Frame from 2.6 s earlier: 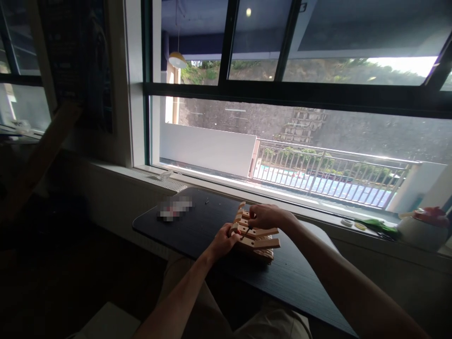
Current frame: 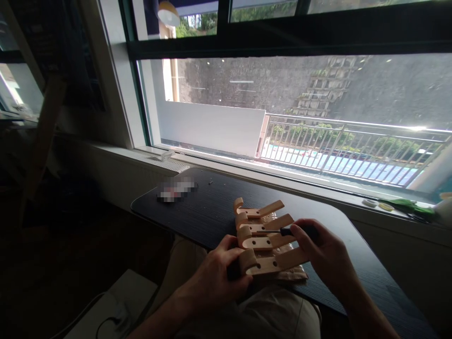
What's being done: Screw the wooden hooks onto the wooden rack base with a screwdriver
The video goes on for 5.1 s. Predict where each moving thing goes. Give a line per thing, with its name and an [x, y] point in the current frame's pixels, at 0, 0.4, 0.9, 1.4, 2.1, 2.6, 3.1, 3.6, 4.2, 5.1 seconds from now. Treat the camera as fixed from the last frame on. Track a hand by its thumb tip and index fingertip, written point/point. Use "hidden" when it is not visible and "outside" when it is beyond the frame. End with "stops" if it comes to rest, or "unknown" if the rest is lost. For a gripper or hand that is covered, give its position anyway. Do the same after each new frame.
black-handled screwdriver: [286, 231] [284, 253] [283, 252] [281, 252] [261, 210] [264, 208] [264, 208] [263, 206] [263, 206] [259, 210]
wooden rack with hooks: [263, 243] [264, 244] [266, 243] [265, 244] [267, 224] [271, 222] stops
left hand: [249, 280]/[257, 263] [248, 279]/[256, 262] [250, 283]/[263, 262] [254, 301]/[259, 257] [251, 228]/[251, 210] [263, 216]/[263, 218] stops
right hand: [295, 227]/[294, 228] [288, 244]/[289, 248] [287, 243]/[289, 249] [284, 244]/[285, 247] [259, 201]/[259, 202] [262, 202]/[261, 202] [265, 200]/[261, 200] [265, 196]/[260, 196] [261, 196]/[261, 198] [255, 193]/[258, 200]

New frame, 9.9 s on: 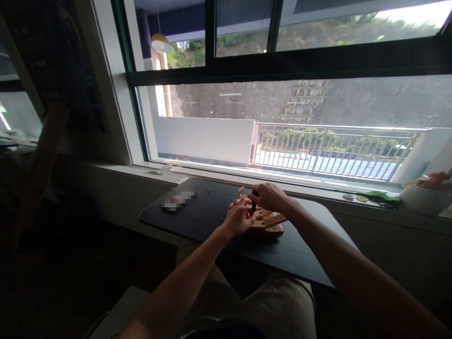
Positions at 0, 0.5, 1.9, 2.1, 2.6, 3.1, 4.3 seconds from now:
left hand: [256, 217]/[253, 217] [256, 221]/[255, 210] [247, 229]/[249, 221] stops

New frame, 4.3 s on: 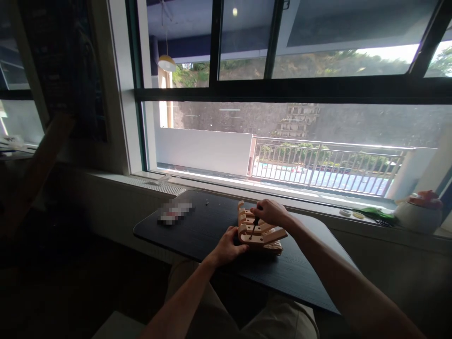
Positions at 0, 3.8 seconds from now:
black-handled screwdriver: [256, 220] [261, 196]
wooden rack with hooks: [257, 234] [257, 210]
left hand: [247, 248]/[247, 234] [249, 221]/[250, 215]
right hand: [251, 210]/[258, 216] [259, 194]/[260, 195]

